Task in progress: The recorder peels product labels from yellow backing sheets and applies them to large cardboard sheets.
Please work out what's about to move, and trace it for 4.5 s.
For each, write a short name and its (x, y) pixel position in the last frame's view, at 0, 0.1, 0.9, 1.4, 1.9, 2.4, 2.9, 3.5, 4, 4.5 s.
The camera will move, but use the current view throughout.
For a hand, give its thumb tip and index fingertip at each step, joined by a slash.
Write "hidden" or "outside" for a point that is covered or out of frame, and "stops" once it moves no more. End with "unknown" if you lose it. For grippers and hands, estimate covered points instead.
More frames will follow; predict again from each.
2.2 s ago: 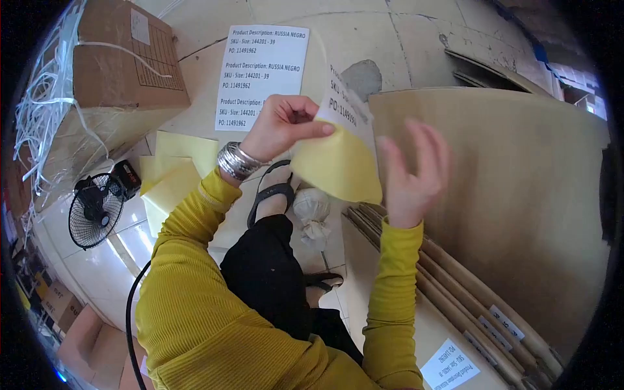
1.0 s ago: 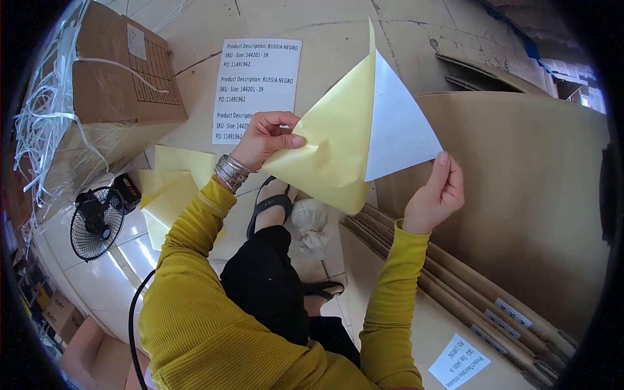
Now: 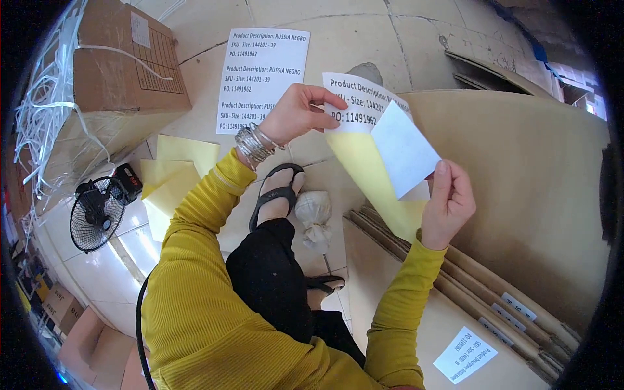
yellow backing sheet: (371, 166) (369, 165) (296, 113) (252, 136) stops
white product label: (405, 151) (410, 152) (482, 162) (391, 159) (532, 229) (538, 279) (535, 331) (573, 193) (572, 170) (573, 166)
white product label: (359, 102) (359, 103) (291, 73) stops
left hand: (337, 123)/(345, 110) (332, 126)/(342, 110) (241, 105)/(245, 87) (363, 146)/(358, 132) (482, 278)/(481, 282) (498, 381)/(518, 359) unknown
right hand: (441, 164)/(438, 164) (453, 164)/(447, 163) (535, 216)/(530, 199) (369, 188)/(374, 184) (391, 168)/(397, 147) (399, 278)/(433, 265) (480, 266)/(480, 258) (555, 236)/(549, 238) (560, 213)/(554, 217) (562, 211)/(556, 217)

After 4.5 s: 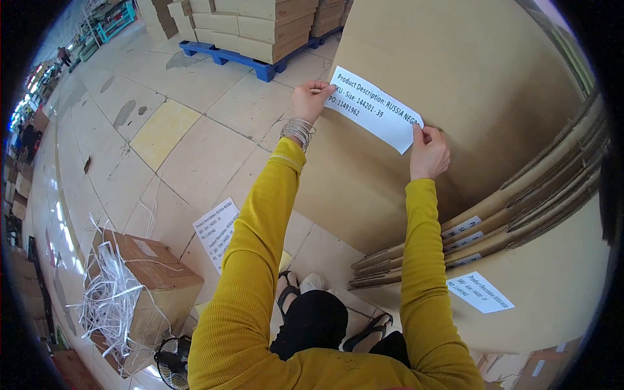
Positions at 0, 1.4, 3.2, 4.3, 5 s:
white product label: (373, 109) (375, 108) (375, 108) (379, 99) (466, 226)
white cloth bundle: (313, 283) (312, 187) (425, 173) (283, 199) (332, 276)
large flat cardboard sheet: (439, 102) (439, 102) (439, 102) (400, 121) (461, 206)
left hand: (333, 88)/(328, 89) (316, 187)/(306, 178) (411, 176)/(407, 168) (290, 198)/(276, 192) (242, 246)/(219, 254)
right hand: (417, 126)/(423, 132) (323, 255)/(330, 230) (405, 291)/(408, 281) (325, 130)/(314, 112) (322, 160)/(321, 145)

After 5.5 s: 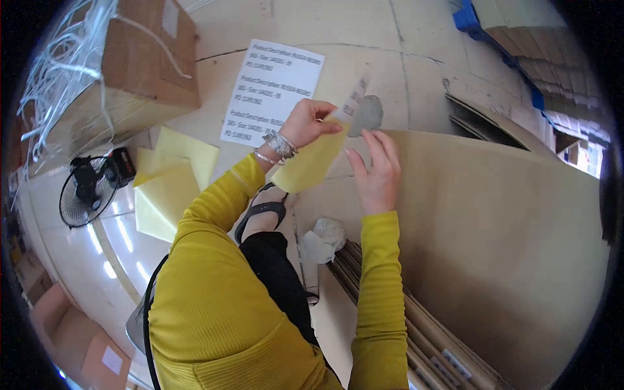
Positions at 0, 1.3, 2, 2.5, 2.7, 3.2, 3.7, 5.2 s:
yellow backing sheet: (317, 156) (286, 151) stops
white product label: (353, 100) (493, 186) (526, 178) (502, 236) (530, 217) (548, 222) (549, 221) (550, 233)
white cloth bundle: (324, 240) (324, 240) (324, 240) (324, 240) (324, 240) (324, 240) (324, 240) (391, 224)
left hand: (337, 128)/(328, 122) (369, 126)/(367, 122) (460, 210)/(474, 206) (449, 251)/(465, 252) (517, 180)/(518, 165) (555, 171)/(550, 156) (555, 171)/(550, 162) (379, 231)/(404, 210)
right hand: (351, 151)/(364, 136) (457, 209)/(461, 206) (476, 224)/(517, 235) (494, 245)/(499, 242) (514, 264)/(519, 263) (533, 264)/(545, 288) (534, 263)/(546, 290) (381, 229)/(401, 223)

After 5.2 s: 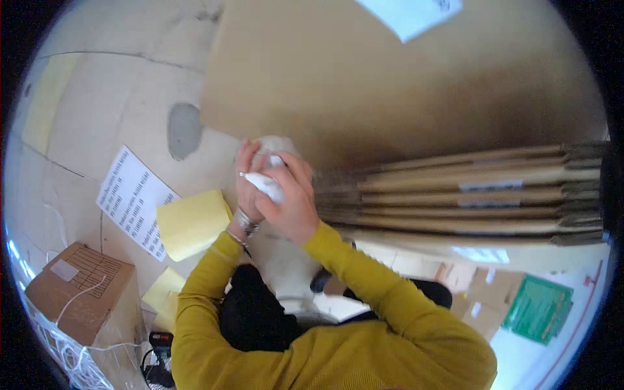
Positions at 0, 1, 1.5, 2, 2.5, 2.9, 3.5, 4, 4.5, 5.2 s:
yellow backing sheet: (193, 223) (193, 223) (193, 223) (193, 223) (193, 223) (193, 223) (184, 213) (182, 216) (176, 237) (224, 303)
white product label: (409, 14) (409, 14) (409, 14) (409, 14) (409, 14) outside outside hidden hidden hidden
white cloth bundle: (271, 171) outside outside (405, 73) outside (199, 196) (226, 239) (192, 262) stops
large flat cardboard sheet: (409, 83) (409, 83) (409, 83) (409, 83) (409, 83) (447, 11) (336, 68) hidden hidden hidden
curled yellow backing sheet: (184, 322) (184, 322) (184, 322) (184, 322) (184, 322) (184, 322) (184, 322) (202, 313) (190, 321) (210, 323)
left hand: (281, 179)/(264, 148) outside outside (395, 74)/(395, 40) outside (201, 192)/(188, 182) (225, 244)/(231, 244) (198, 314)/(180, 333) (196, 321)/(195, 320) (204, 327)/(197, 331)
right hand: (261, 191)/(264, 168) (391, 254)/(397, 241) (391, 250)/(393, 242) (381, 251)/(381, 238) (379, 238)/(380, 229) outside (227, 196)/(224, 165) (211, 181)/(208, 167) (232, 123)/(235, 106) (251, 177)/(249, 161)

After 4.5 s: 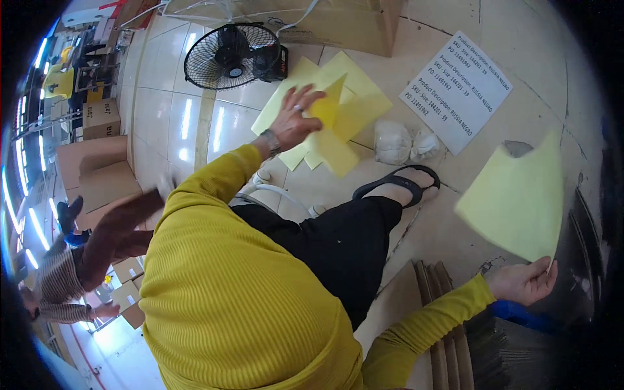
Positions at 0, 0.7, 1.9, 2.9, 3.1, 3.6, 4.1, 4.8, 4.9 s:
yellow backing sheet: (515, 203) (483, 263) (353, 249) (403, 348) (355, 341) (362, 347) (376, 388) (368, 370) (375, 360)
curled yellow backing sheet: (330, 122) (295, 132) outside (266, 345) (274, 350) (361, 328) (377, 389) (372, 364) (381, 353)
flat yellow backing sheets: (353, 93) (353, 93) (353, 93) (353, 93) (353, 93) (313, 116) (330, 126) (344, 118) (342, 118)
left hand: (316, 123)/(320, 123) (284, 119)/(277, 108) unknown
right hand: (548, 261)/(556, 265) (530, 289)/(535, 285) outside outside outside (379, 336)/(396, 325) (394, 351)/(404, 353) (391, 386)/(397, 387) outside/(398, 389)

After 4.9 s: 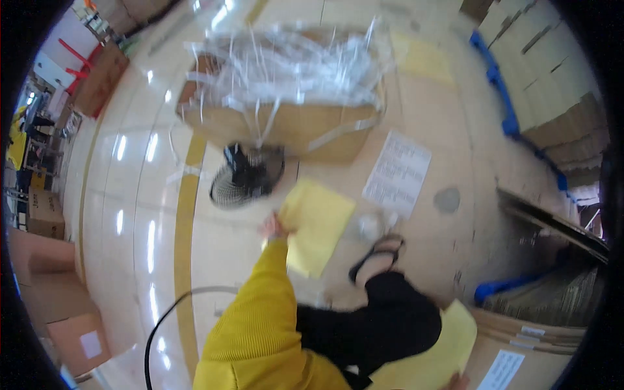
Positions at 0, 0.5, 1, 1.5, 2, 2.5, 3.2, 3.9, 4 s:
yellow backing sheet: (437, 356) (489, 365) (462, 383) outside outside outside hidden hidden hidden
curled yellow backing sheet: (429, 363) (484, 368) (462, 380) outside outside outside hidden hidden hidden
flat yellow backing sheets: (314, 224) (329, 253) outside outside outside outside hidden hidden hidden
white sheets of printed labels: (398, 174) (398, 174) (398, 174) (398, 174) (398, 174) (398, 174) (398, 174) (398, 174) (412, 169)
left hand: (295, 234)/(275, 210) (340, 231)/(337, 209) outside (438, 312)/(459, 315) (413, 307)/(429, 298) (386, 311)/(402, 285) (413, 316)/(415, 293) (381, 184)/(360, 165) (384, 186)/(363, 164)
right hand: (457, 375)/(462, 371) (475, 383)/(488, 378) outside outside outside outside outside outside outside

